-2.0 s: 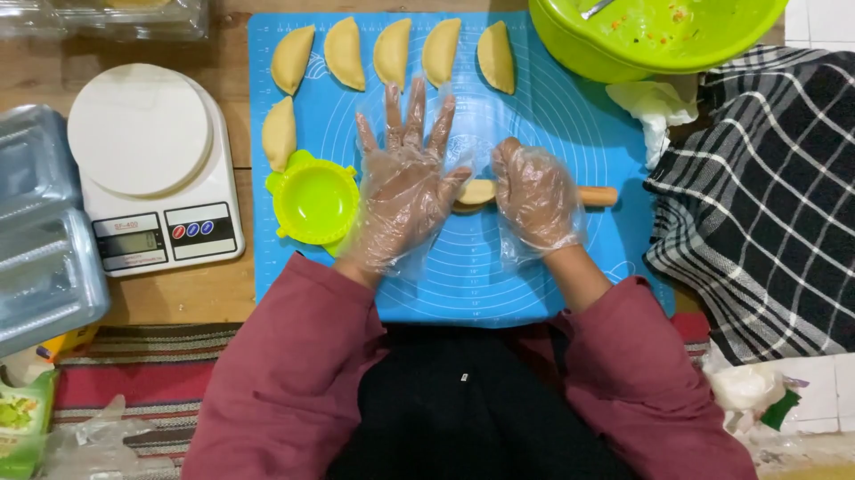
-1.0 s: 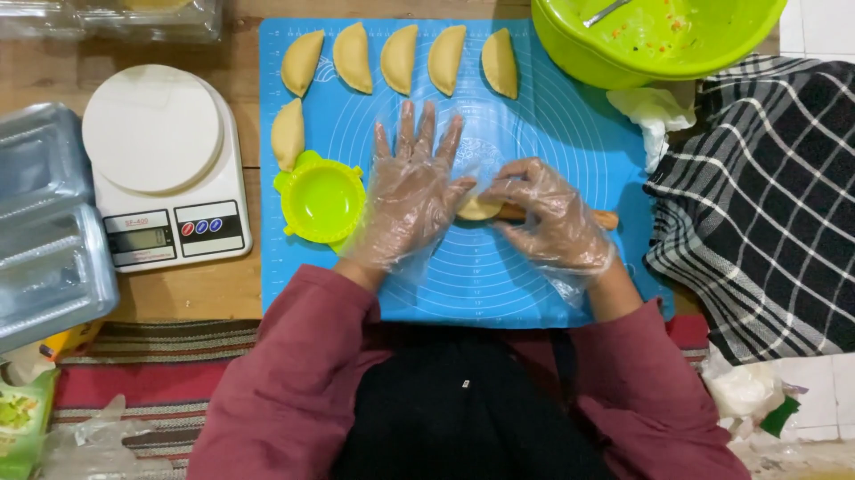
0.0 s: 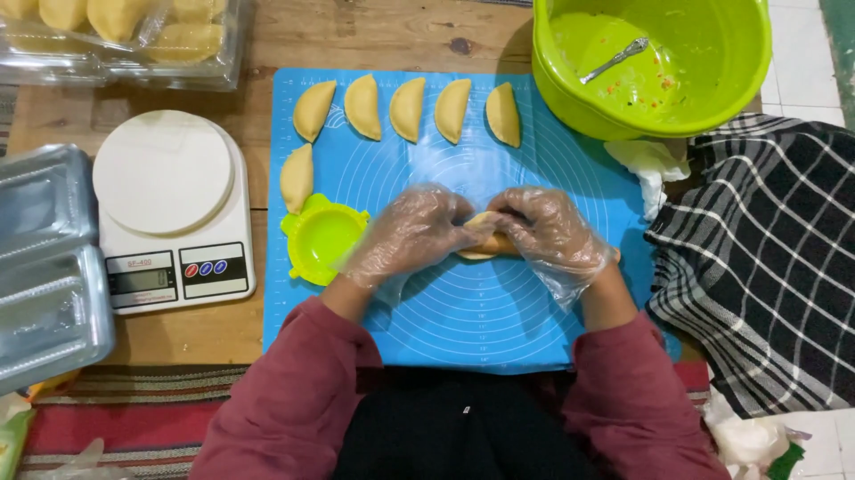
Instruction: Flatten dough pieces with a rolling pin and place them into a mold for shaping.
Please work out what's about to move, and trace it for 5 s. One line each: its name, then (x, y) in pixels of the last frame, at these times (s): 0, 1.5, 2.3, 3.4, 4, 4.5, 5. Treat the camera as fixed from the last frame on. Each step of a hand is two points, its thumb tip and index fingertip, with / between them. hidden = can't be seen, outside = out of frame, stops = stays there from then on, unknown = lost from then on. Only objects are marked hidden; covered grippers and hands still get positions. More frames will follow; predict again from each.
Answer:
wooden rolling pin: (510, 245) (518, 177) (505, 200) (504, 222) (506, 223) (502, 203) (502, 197)
flattened dough piece: (481, 235) (477, 212) (484, 214) stops
left hand: (484, 241)/(470, 229) (460, 213)/(451, 220) (481, 194)/(468, 162) (466, 234)/(463, 196) (484, 237)/(461, 190) (486, 194)/(460, 152) (481, 180)/(462, 131)
right hand: (488, 221)/(483, 211) (511, 207)/(519, 159) (502, 187)/(507, 189) (507, 220)/(509, 223) (514, 223)/(510, 222) (505, 188)/(506, 186) (507, 181)/(511, 167)

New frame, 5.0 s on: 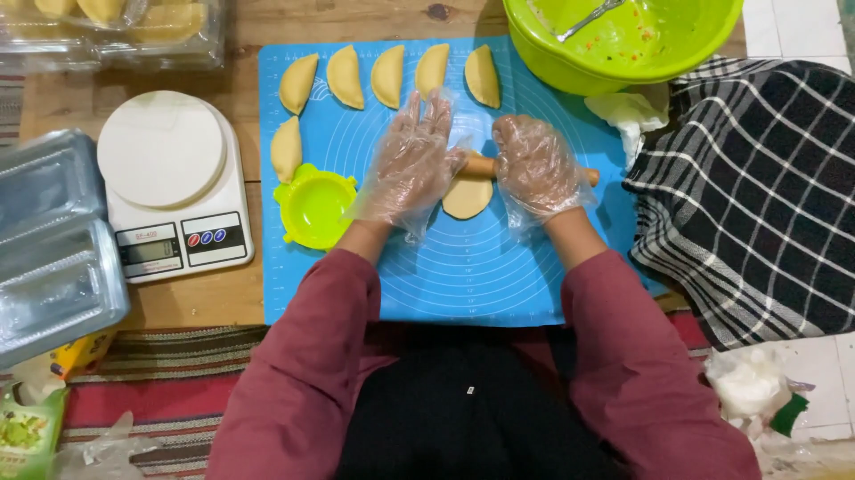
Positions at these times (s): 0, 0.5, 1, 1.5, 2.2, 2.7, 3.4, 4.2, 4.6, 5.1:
wooden rolling pin: (490, 168) (489, 152) (489, 142) (492, 147) (482, 149) (476, 131) (476, 145) (486, 146) (473, 139) (474, 142)
left hand: (466, 150)/(445, 102) (467, 129)/(448, 74) (464, 111)/(445, 50) (470, 133)/(450, 80) (462, 136)/(437, 86) (453, 111)/(422, 43) (456, 135)/(431, 78) (450, 156)/(444, 139) (398, 142)/(410, 145) (413, 137)/(406, 144)
right hand: (497, 153)/(500, 137) (508, 134)/(501, 124) (505, 104)/(502, 109) (497, 121)/(501, 130) (493, 133)/(482, 112) (485, 117)/(475, 106) (483, 109)/(479, 106) (495, 159)/(488, 137) (494, 131)/(489, 122) (478, 141)/(469, 133)

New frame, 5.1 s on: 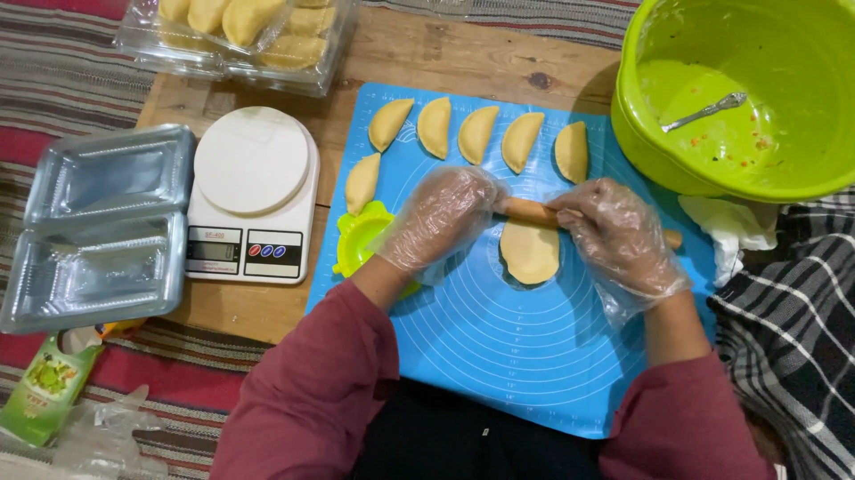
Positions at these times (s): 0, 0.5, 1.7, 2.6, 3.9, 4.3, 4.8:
wooden rolling pin: (558, 217) (558, 222) (556, 238) (561, 246) (545, 281) (541, 295) (545, 283)
left hand: (497, 199)/(489, 204) (499, 215)/(490, 212) (507, 220)/(503, 227) (517, 212)/(505, 157) (515, 279)/(511, 238) (505, 308)/(506, 263) (523, 283)/(512, 235)
right hand: (562, 216)/(554, 206) (546, 221)/(533, 204) (554, 219)/(540, 219) (552, 221)/(565, 233) (550, 271)/(567, 284) (554, 286)/(567, 303) (542, 259)/(559, 267)

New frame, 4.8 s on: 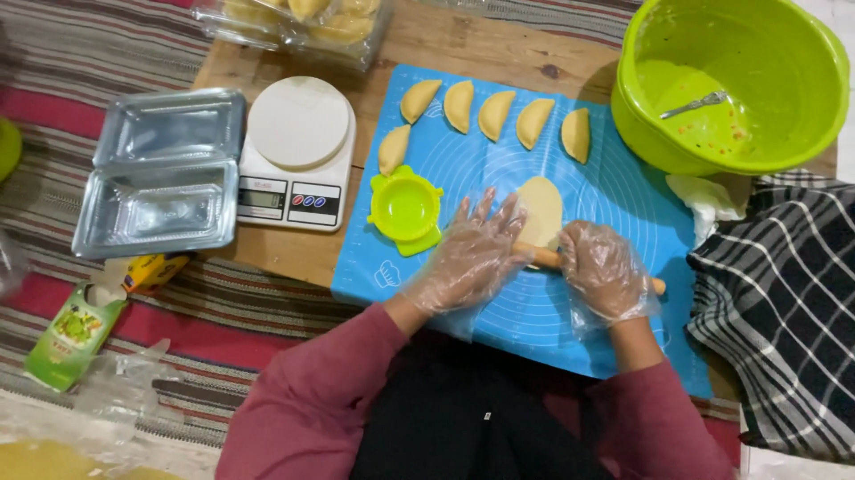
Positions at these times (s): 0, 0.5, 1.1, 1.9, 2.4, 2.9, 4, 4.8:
wooden rolling pin: (554, 260) (560, 209) (564, 203) (563, 232) (566, 255) (563, 281) (622, 194) (622, 194)
flattened dough piece: (536, 219) (541, 196) (545, 191) (549, 200) (549, 200) (549, 200) (534, 219) (567, 196)
left hand: (536, 256)/(526, 214) (540, 167)/(527, 115) (540, 161)/(531, 108) (539, 230)/(530, 184) (539, 277)/(530, 230) (525, 334)/(526, 274) (539, 175)/(531, 170) (552, 220)/(566, 186)
right hand: (552, 238)/(566, 247) (560, 172)/(573, 180) (589, 146)/(589, 171) (572, 218)/(573, 229) (569, 260)/(559, 253) (568, 295)/(554, 275) (576, 203)/(586, 201) (585, 203)/(594, 196)

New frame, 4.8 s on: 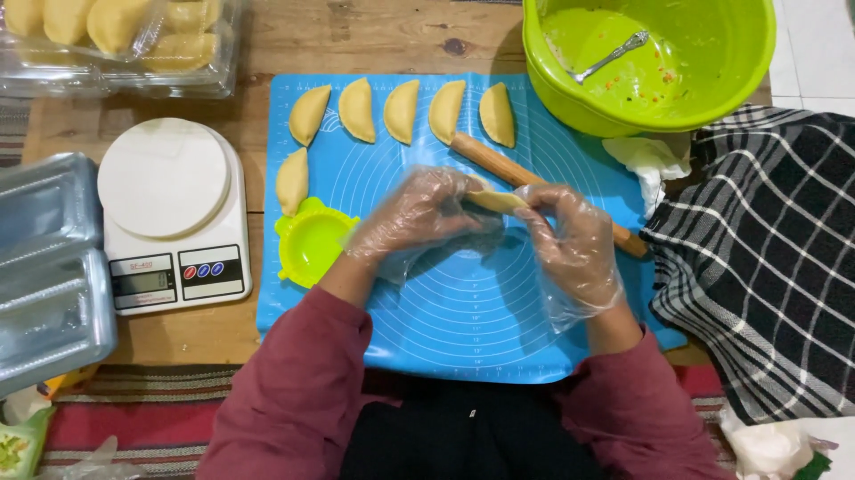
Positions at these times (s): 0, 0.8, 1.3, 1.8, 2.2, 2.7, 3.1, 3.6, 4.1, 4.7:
wooden rolling pin: (549, 193) (549, 193) (548, 197) (546, 199) (546, 199) (546, 199) (546, 199) (546, 199) (547, 197) (509, 222)
flattened dough piece: (494, 203) (475, 230) (451, 216) (452, 216) (447, 217) (458, 240) (480, 237) (469, 236) stops
left hand: (483, 233)/(489, 193) (460, 219)/(459, 198) (434, 199)/(425, 158) (415, 204)/(417, 159) (412, 194)/(425, 163) (464, 232)/(493, 175) (452, 222)/(488, 176) (435, 203)/(456, 179) (417, 183)/(406, 145) (469, 170)/(457, 136)
right hand: (513, 207)/(520, 200) (516, 230)/(524, 222) (537, 209)/(570, 188) (519, 203)/(500, 213) (487, 213)/(482, 212) (461, 233)/(451, 189) (514, 228)/(512, 224) (487, 226)/(491, 202) (540, 209)/(559, 174) (514, 234)/(504, 205)

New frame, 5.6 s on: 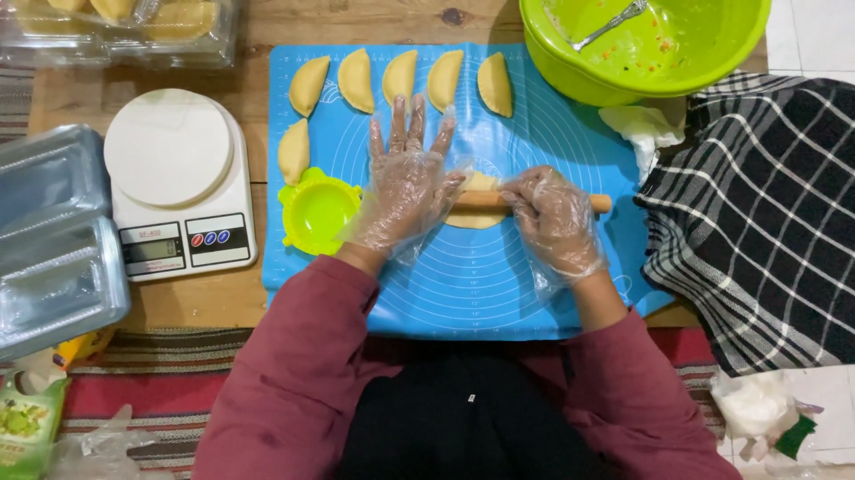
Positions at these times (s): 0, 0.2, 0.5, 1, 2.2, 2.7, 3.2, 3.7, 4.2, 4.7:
wooden rolling pin: (500, 200) (500, 203) (503, 210) (498, 215) (489, 200) (495, 222) (492, 244) (488, 208) (479, 203) (474, 194)
left hand: (464, 175)/(451, 118) (465, 185)/(452, 128) (465, 200)/(456, 140) (464, 213)/(455, 155) (456, 188)/(439, 126) (470, 219)/(455, 171) (464, 253)/(448, 204) (464, 190)/(448, 139) (456, 164)/(437, 104) (447, 144)/(426, 87)
right hand: (505, 194)/(503, 194) (506, 199)/(508, 198) (506, 210)/(504, 203) (504, 219)/(500, 206) (503, 199)/(508, 187) (509, 230)/(501, 225) (509, 258)/(498, 234) (499, 218)/(487, 195) (505, 166)/(513, 137) (504, 151)/(509, 130)

